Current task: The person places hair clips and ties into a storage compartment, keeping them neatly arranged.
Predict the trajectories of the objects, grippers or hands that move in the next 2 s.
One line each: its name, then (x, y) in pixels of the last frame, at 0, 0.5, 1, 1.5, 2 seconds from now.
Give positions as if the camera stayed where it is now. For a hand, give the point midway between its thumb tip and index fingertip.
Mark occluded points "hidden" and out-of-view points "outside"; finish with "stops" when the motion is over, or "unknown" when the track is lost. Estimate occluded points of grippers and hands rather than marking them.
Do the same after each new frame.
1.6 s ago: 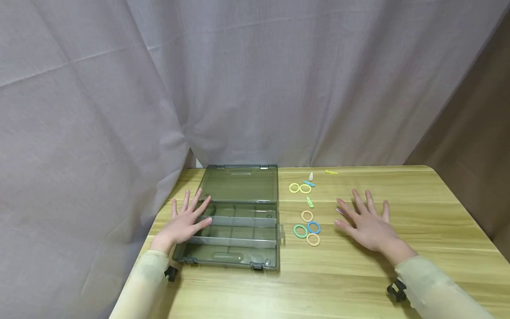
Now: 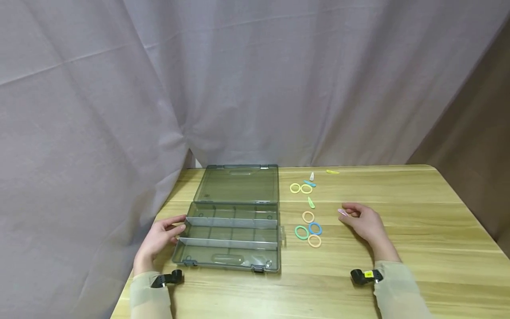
pink hair clip: (343, 212) (342, 212) (343, 211) (344, 210) (267, 198)
right hand: (347, 209) (348, 210) (350, 210) (349, 208) (275, 196)

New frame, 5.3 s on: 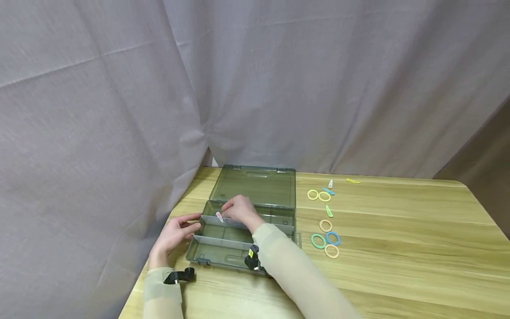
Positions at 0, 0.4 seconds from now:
right hand: (231, 212) (243, 209)

